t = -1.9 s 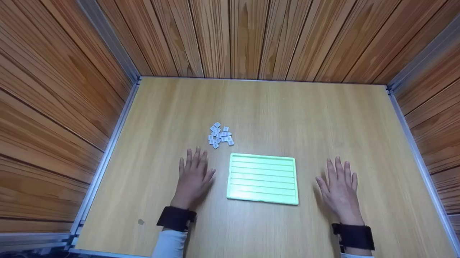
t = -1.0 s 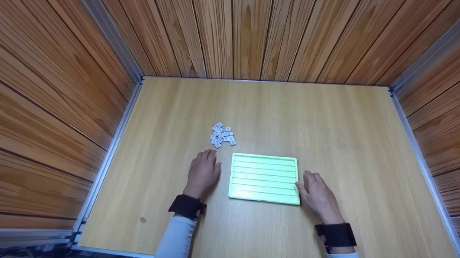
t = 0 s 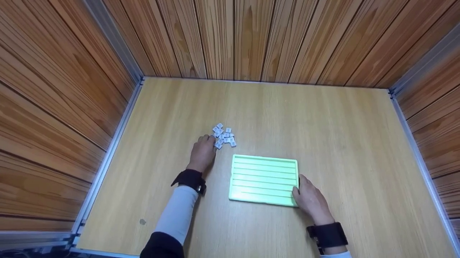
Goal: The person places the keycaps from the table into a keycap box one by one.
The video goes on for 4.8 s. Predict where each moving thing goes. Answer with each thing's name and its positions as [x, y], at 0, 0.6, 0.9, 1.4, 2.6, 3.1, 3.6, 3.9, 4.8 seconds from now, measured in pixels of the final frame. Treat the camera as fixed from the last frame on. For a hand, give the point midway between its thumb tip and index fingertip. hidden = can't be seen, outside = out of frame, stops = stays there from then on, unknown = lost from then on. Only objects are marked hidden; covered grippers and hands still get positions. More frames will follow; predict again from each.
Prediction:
small white keycap: hidden [215, 147] [218, 150] [229, 154] [237, 160] stops
left hand: [218, 145] [219, 148] [223, 151] [233, 156] [242, 160] [242, 159] [242, 159] [242, 158] [226, 149]

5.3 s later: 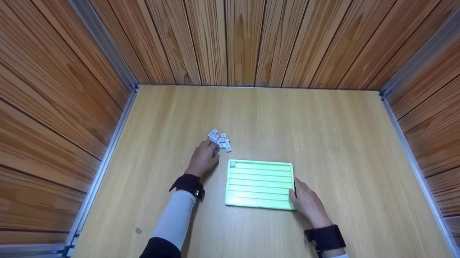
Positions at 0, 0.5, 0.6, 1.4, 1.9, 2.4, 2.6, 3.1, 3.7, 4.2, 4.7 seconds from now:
small white keycap: [216, 151] [217, 150] [217, 151] [223, 156] [230, 157] [234, 157] [236, 160] [239, 163] stops
left hand: [221, 153] [221, 153] [221, 154] [229, 157] [236, 158] [240, 158] [242, 161] [245, 165] stops

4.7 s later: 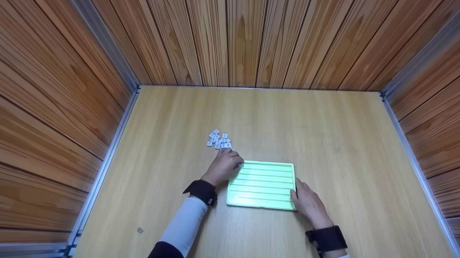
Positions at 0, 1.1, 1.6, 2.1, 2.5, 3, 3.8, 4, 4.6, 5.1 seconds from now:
small white keycap: [209, 143] [209, 143] hidden hidden hidden [212, 146] [213, 147] [213, 147] [222, 152] [235, 157]
left hand: [245, 166] [236, 161] [228, 154] [220, 150] [218, 149] [218, 147] [217, 150] [217, 150] [226, 153] [241, 159]

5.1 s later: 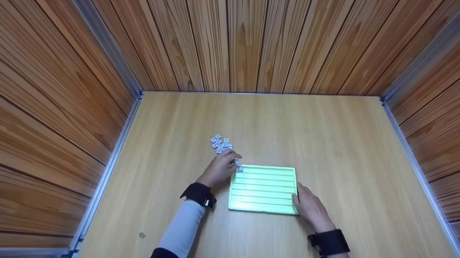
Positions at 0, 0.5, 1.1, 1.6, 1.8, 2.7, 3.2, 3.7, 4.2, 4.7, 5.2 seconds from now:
small white keycap: [236, 161] [243, 165] [245, 168] stops
left hand: [242, 163] [248, 167] [250, 166] [251, 168] [252, 169] [252, 171] [253, 171] [252, 170] [238, 161] [229, 153] [223, 151]

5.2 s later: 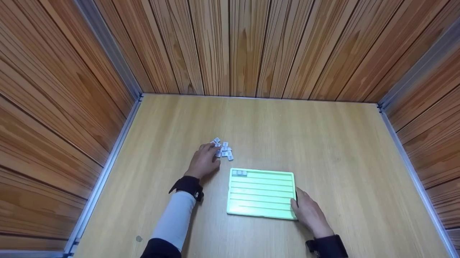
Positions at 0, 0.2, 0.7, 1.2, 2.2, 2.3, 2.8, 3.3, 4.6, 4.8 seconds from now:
small white keycap: hidden hidden [215, 153] [216, 154] [224, 158] [227, 159] [237, 163] [247, 168] [250, 173] [250, 173]
left hand: [223, 155] [223, 154] [219, 154] [220, 157] [230, 160] [233, 161] [243, 164] [253, 169] [254, 173] [255, 174]

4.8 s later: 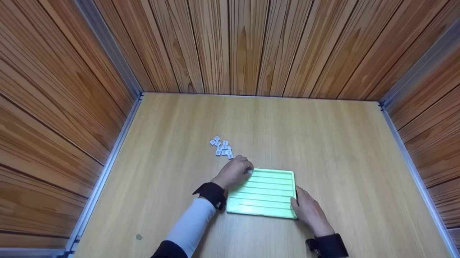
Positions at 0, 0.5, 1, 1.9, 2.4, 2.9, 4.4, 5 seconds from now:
left hand: [255, 172] [255, 173] [255, 174] [242, 162] [228, 155] [224, 155] [227, 155] [231, 154]

